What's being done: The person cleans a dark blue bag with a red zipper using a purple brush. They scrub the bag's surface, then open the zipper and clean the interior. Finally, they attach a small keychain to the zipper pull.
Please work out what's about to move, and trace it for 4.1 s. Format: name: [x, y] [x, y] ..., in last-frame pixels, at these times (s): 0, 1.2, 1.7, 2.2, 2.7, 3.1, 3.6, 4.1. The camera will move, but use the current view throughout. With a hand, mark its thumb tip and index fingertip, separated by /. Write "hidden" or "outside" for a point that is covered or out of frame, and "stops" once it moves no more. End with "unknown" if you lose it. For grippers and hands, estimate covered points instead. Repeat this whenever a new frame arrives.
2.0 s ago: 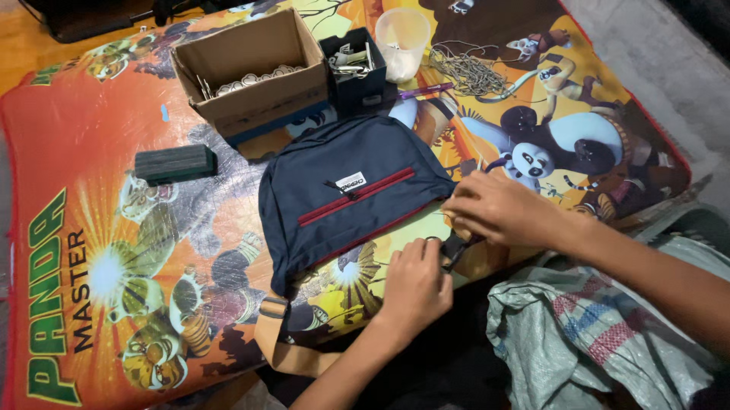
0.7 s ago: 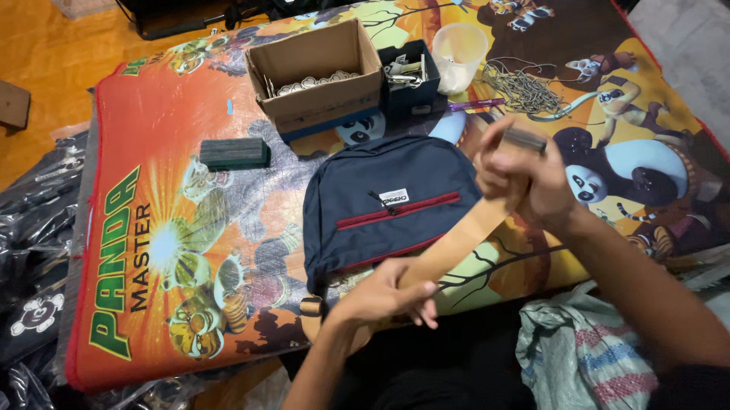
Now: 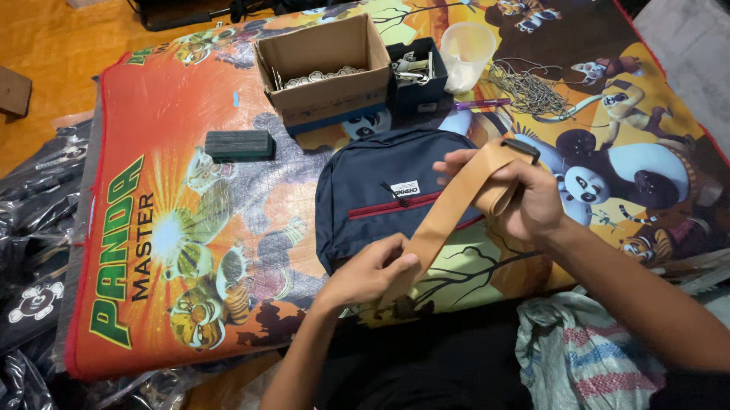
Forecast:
dark blue bag with red zipper and tan strap: [401, 195] [407, 199] [406, 199] [404, 200] [419, 192] [423, 190] [408, 182] [402, 176]
left hand: [416, 257]/[407, 264] [368, 239]/[366, 262] [370, 261]/[368, 264] [365, 246]/[364, 250] [390, 266]/[396, 251] [366, 250]/[364, 253] [373, 259]/[381, 237] [385, 242]/[361, 232]
right hand: [495, 176]/[456, 155] [460, 217]/[460, 196] [471, 212]/[473, 189] [491, 224]/[488, 210] [477, 203]/[482, 198] [429, 263]/[442, 266] [434, 226]/[431, 208] [422, 205]/[432, 198]

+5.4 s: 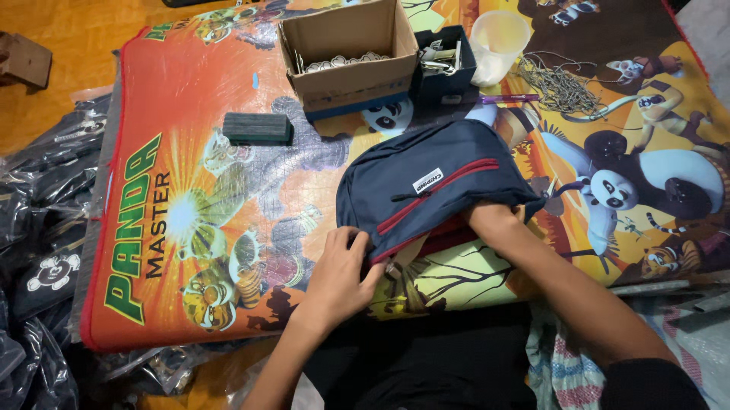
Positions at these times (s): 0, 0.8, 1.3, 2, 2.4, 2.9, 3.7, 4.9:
dark blue bag with red zipper and tan strap: [431, 183] [436, 192] [431, 196] [420, 211] [436, 223] [435, 222] [433, 223] [431, 227]
purple toothbrush: [501, 99] [501, 99] [501, 99] [501, 99] [501, 99] [501, 99] [501, 99] [456, 133]
left hand: [379, 267]/[367, 254] [380, 275]/[372, 253] [379, 269]/[384, 223] [378, 250]/[389, 195] [400, 238]/[383, 189] [378, 212]/[362, 209] [387, 213]/[379, 197] [366, 199]/[358, 186]
right hand: [453, 224]/[453, 223] [460, 228]/[461, 236] [464, 266]/[470, 272] [434, 255]/[418, 214] [429, 264]/[411, 213] [421, 261]/[412, 211] [416, 265]/[408, 213] [467, 146]/[466, 131]

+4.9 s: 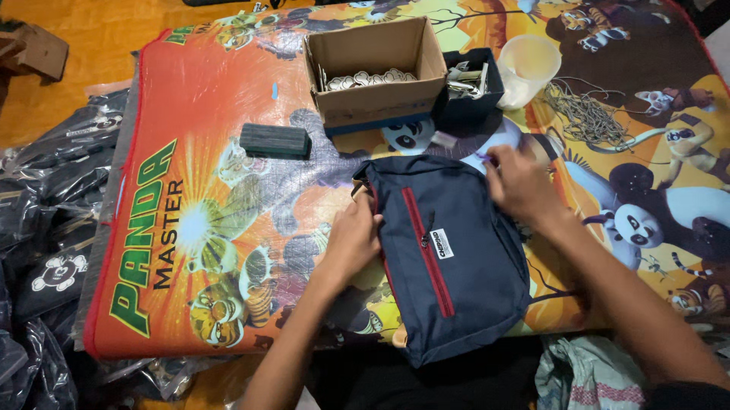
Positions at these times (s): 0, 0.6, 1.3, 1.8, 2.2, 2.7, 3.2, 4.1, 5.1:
dark blue bag with red zipper and tan strap: [447, 251] [434, 262] [439, 261] [436, 262] [434, 257] [438, 255] [437, 254] [434, 250] [436, 246]
purple toothbrush: [479, 156] [433, 189] [429, 216] [437, 191] [442, 186] [431, 228] [430, 237] [422, 282] [481, 318]
left hand: [382, 217]/[375, 203] [384, 205]/[375, 207] [376, 203]/[370, 206] [377, 206]/[370, 208] [377, 206]/[371, 202] [371, 226]/[369, 206] [370, 225]/[366, 213] [367, 242]/[361, 230] [435, 280]/[456, 258]
right hand: [488, 168]/[488, 154] [438, 195]/[442, 189] [436, 215]/[442, 220] [445, 198]/[443, 199] [447, 193]/[446, 193] [443, 235]/[444, 242] [442, 244]/[446, 248] [437, 286]/[441, 286] [509, 324]/[503, 320]

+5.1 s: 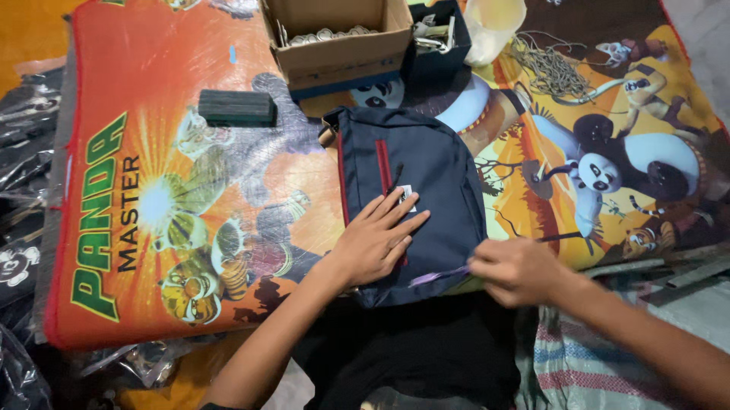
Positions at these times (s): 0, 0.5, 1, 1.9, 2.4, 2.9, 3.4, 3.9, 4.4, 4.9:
purple toothbrush: [456, 271] [463, 271] [499, 250] [480, 165] [466, 162] [434, 129] [394, 126] [496, 211] [514, 176] [439, 124]
left hand: [409, 238]/[429, 215] [411, 240]/[432, 214] [418, 245]/[435, 213] [415, 247]/[446, 211] [416, 246]/[444, 212] [418, 243]/[444, 208] [420, 245]/[446, 211] [425, 240]/[446, 205] [422, 149]/[433, 133] [429, 142]/[436, 137]
right hand: [483, 276]/[477, 272] [487, 277]/[488, 274] [510, 279]/[513, 268] [493, 180]/[487, 169] [482, 180]/[479, 171] [451, 140]/[451, 132] [413, 132]/[413, 129] [519, 221]/[532, 220] [533, 193]/[535, 190] [458, 132]/[451, 125]

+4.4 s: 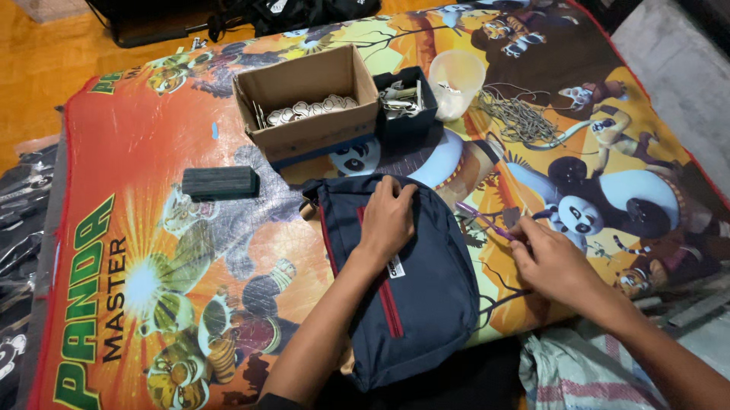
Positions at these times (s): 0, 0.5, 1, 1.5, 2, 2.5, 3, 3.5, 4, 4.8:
purple toothbrush: [494, 228] [415, 182] [458, 205] [476, 225] [480, 245] [470, 236] [561, 311] [497, 310] [487, 346] [509, 290]
left hand: [401, 208]/[410, 193] [406, 202]/[412, 199] [409, 213]/[417, 202] [409, 207]/[416, 199] [416, 213]/[419, 203] [420, 212]/[422, 201] [467, 261]/[447, 249] [466, 275]/[447, 285] [461, 264]/[449, 280] [456, 263]/[446, 278]
right hand: [514, 245]/[516, 241] [434, 189]/[427, 183] [478, 210]/[470, 210] [495, 239]/[483, 226] [491, 261]/[484, 252] [477, 247]/[472, 240] [589, 347]/[584, 335] [510, 339]/[510, 330] [503, 386]/[502, 371] [526, 308]/[530, 307]

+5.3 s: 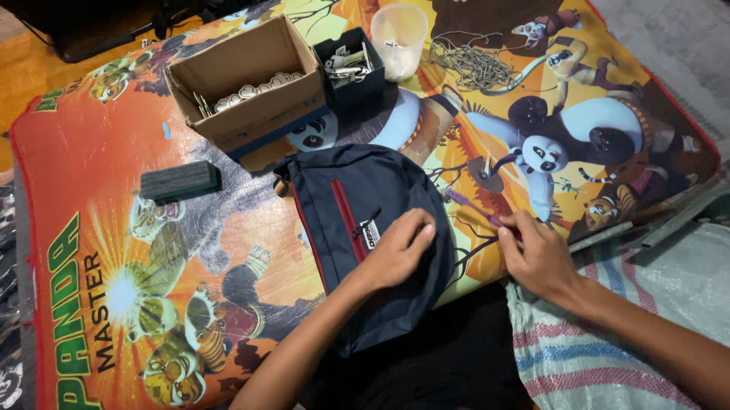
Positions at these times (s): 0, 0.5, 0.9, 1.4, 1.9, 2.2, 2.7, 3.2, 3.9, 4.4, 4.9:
dark blue bag with red zipper and tan strap: [371, 239] [372, 240] [374, 238] [378, 236] [378, 238] [377, 236] [378, 237] [371, 241] [367, 241] [370, 249] [370, 255]
purple toothbrush: [486, 213] [448, 238] [453, 239] [440, 187] [441, 193] [433, 187] [428, 190] [419, 165] [406, 157] [457, 252] [469, 268]
left hand: [433, 226]/[432, 233] [420, 207]/[428, 197] [424, 169]/[420, 166] [424, 175]/[420, 165] [423, 175]/[408, 161] [411, 166]/[407, 152] [354, 249]/[346, 216] [343, 264]/[337, 228] [339, 264]/[334, 228] [332, 259]/[319, 230] [321, 268]/[314, 237]
right hand: [501, 230]/[503, 224] [442, 270]/[460, 266] [455, 257]/[456, 257] [446, 207]/[447, 204] [451, 206]/[460, 212] [439, 202]/[446, 192] [437, 197]/[444, 197] [432, 173]/[440, 164] [425, 168]/[422, 158] [466, 243]/[470, 229] [451, 234]/[455, 231]

